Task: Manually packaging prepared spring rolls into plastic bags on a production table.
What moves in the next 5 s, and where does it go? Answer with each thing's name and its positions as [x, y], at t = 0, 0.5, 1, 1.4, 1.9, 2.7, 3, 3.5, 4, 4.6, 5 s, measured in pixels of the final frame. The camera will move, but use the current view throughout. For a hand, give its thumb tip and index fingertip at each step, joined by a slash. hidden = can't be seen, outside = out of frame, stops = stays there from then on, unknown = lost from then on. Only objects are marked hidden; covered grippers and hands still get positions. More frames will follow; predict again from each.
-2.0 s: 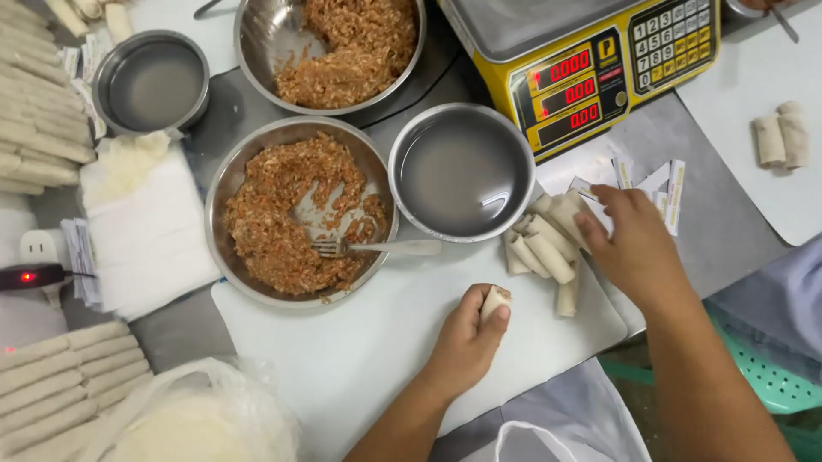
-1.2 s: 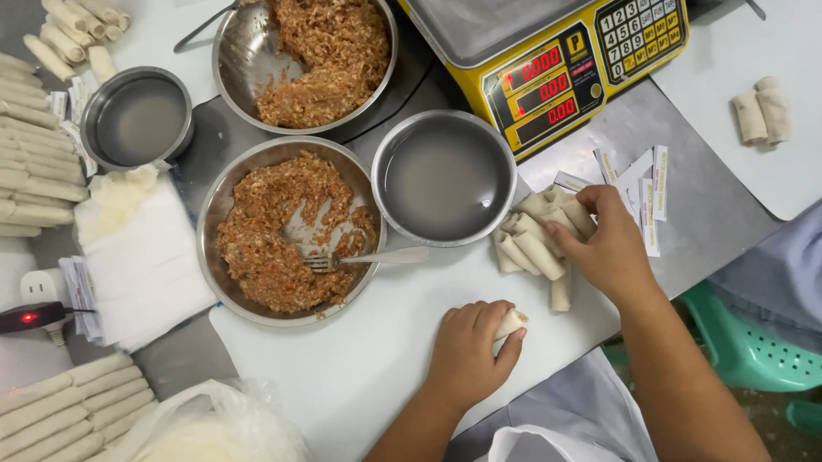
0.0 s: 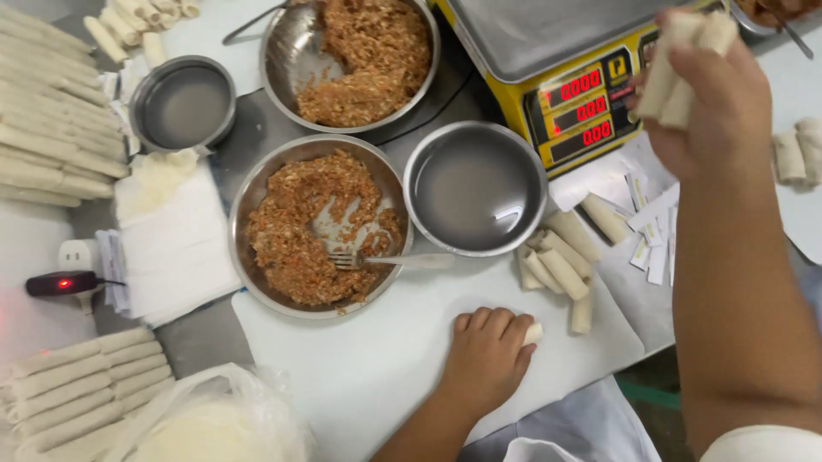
spring roll: [530, 334] [531, 334] [532, 332] [532, 332] [531, 334] [531, 334] [529, 336] hidden hidden [511, 336] [511, 336]
pair of spring rolls: [683, 69] [548, 35] stops
small bunch of spring rolls: hidden hidden hidden hidden hidden [586, 234] [600, 240] [549, 306] [561, 280] [550, 141] [511, 24]
spring roll: [604, 218] [604, 218] [597, 208] [635, 195] [608, 212] [603, 242] [627, 257] [601, 316] [612, 288] [660, 159] [666, 192]
left hand: [531, 349]/[528, 327] [531, 347]/[527, 326] [531, 346]/[530, 323] [530, 345]/[529, 324] [529, 348]/[528, 324] [527, 349]/[526, 326] [527, 353]/[527, 323] [594, 328]/[543, 279] [592, 277]/[565, 252] [574, 137]/[528, 114] [544, 10]/outside
right hand: [673, 53]/[661, 20] [619, 61]/[623, 50] [588, 222]/[596, 196] [635, 195]/[634, 175] [591, 214]/[583, 210] [594, 242]/[595, 225] [623, 238]/[627, 230] [591, 311]/[568, 262] [591, 286]/[575, 261] [658, 174]/[658, 129] [663, 208]/[669, 165]

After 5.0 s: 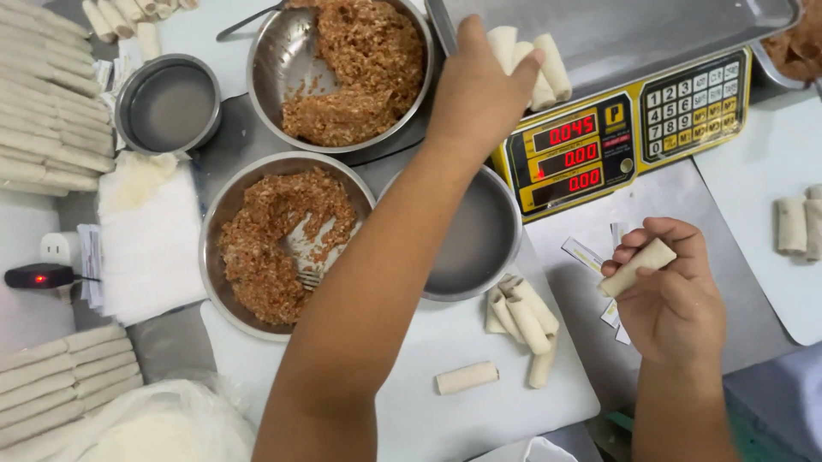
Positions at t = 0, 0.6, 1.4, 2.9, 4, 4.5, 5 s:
small bunch of spring rolls: [509, 54] [497, 86] stops
spring roll: [637, 267] [609, 296] [559, 288] hidden hidden hidden hidden
spring roll: hidden hidden hidden hidden [516, 329] [532, 352] [435, 377]
left hand: [536, 53]/[485, 28] [566, 276]/[569, 217] [445, 403]/[445, 371] [447, 402]/[448, 376] [511, 338]/[516, 323] [545, 369]/[539, 343] [452, 384]/[455, 379]
right hand: [642, 272]/[654, 228] [602, 294]/[617, 260] [537, 320]/[540, 287] [520, 303]/[523, 286] [558, 339]/[561, 332] [556, 343]/[548, 321] [555, 294]/[548, 277]

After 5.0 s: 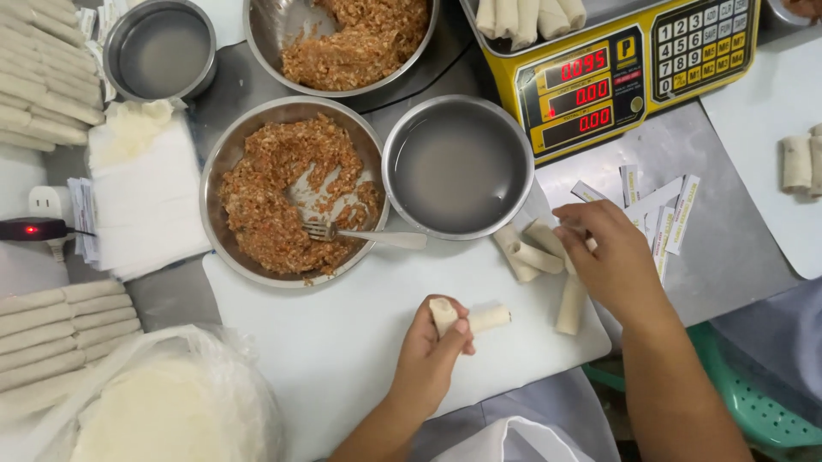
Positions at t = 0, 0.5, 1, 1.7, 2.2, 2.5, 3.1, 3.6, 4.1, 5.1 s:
spring roll: [444, 317] [418, 352] [399, 347] [421, 335] [443, 315] [490, 259] hidden hidden hidden hidden
spring roll: hidden hidden [533, 244] [553, 243] [465, 309] [514, 257] outside stops
left hand: [462, 323]/[464, 319] [437, 354]/[435, 352] [413, 353]/[414, 335] [431, 342]/[434, 320] [418, 327]/[437, 281] [421, 366]/[424, 300] [375, 402]/[356, 380] stops
right hand: [563, 233]/[555, 217] [505, 261]/[518, 242] [546, 248]/[543, 229] [555, 250]/[570, 230] [438, 339]/[444, 277] [484, 271]/[487, 243] outside outside outside [557, 274]/[543, 265]

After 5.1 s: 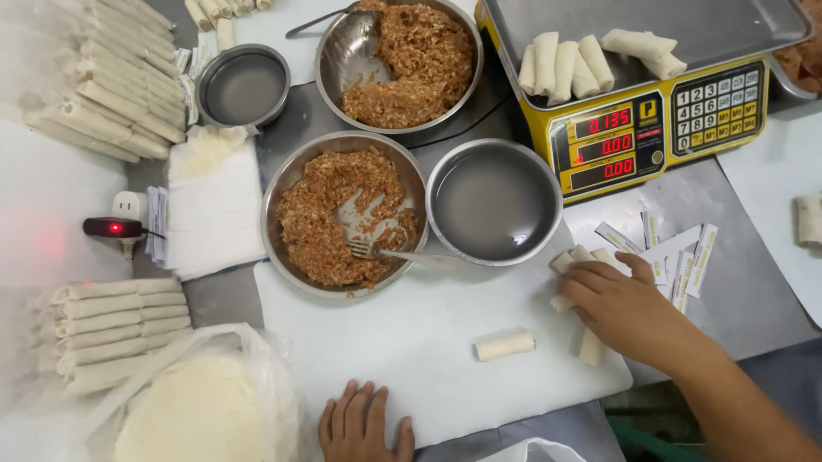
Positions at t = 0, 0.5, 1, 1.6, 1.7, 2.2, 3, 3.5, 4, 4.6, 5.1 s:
spring roll: [503, 345] [503, 345] [503, 345] [503, 345] [503, 345] [503, 345] [503, 345] [540, 334] [588, 341] [684, 233] hidden
pair of spring rolls: [573, 285] [653, 280] [602, 271] [562, 272] [554, 286] [620, 232] [623, 59] stops
spring roll: [592, 345] [592, 345] [592, 345] [592, 345] [592, 345] [592, 345] [592, 345] [592, 345] [605, 350] [700, 252] hidden
right hand: [583, 308]/[569, 298] [622, 281]/[631, 274] [604, 279]/[596, 251] [578, 286]/[575, 259] [581, 295]/[561, 273] [627, 214]/[610, 201] [529, 356]/[506, 323] [541, 339]/[527, 336] [620, 362]/[567, 340] [697, 242]/[691, 220] [724, 58]/[724, 59]

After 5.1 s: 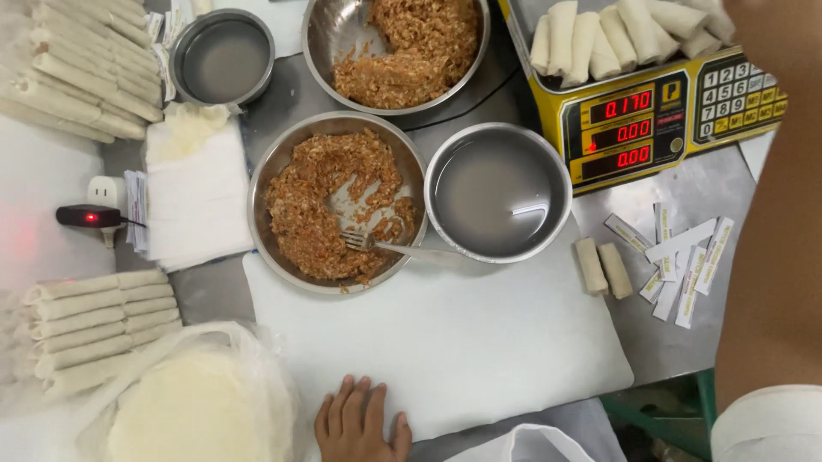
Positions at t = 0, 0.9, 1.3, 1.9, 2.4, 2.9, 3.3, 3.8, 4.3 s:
pair of spring rolls: [602, 268] [594, 265] [717, 38] hidden hidden hidden hidden hidden hidden
large bunch of spring rolls: hidden hidden hidden [636, 33] [636, 33] [636, 33] [636, 33] [638, 41] [661, 26]
left hand: [403, 411]/[383, 388] [400, 412]/[383, 389] [403, 412]/[384, 389] [402, 411]/[384, 389] [401, 411]/[384, 388] [402, 410]/[383, 390] [458, 284]/[444, 246] [599, 22]/[546, 28] outside/[588, 5]
right hand: [763, 37]/[761, 37] [584, 274]/[588, 256] [725, 4]/[737, 17] outside/[795, 18] outside/[796, 9] unknown

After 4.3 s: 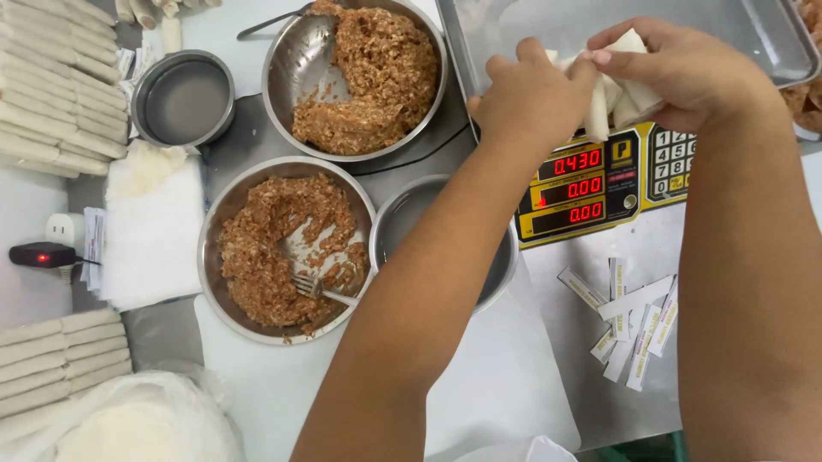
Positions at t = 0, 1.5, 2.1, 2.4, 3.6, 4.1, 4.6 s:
large bunch of spring rolls: [604, 85] [383, 411] [339, 425] stops
clear plastic bag: hidden hidden hidden hidden [131, 233] outside outside
left hand: [583, 51]/[535, 59] [352, 403]/[341, 371] outside/[296, 453] outside [111, 244]/[75, 237] outside outside
right hand: [594, 54]/[593, 46] [398, 403]/[399, 354] [433, 381]/[434, 334] [456, 373]/[457, 322] [525, 391]/[516, 380] outside/[414, 454] outside

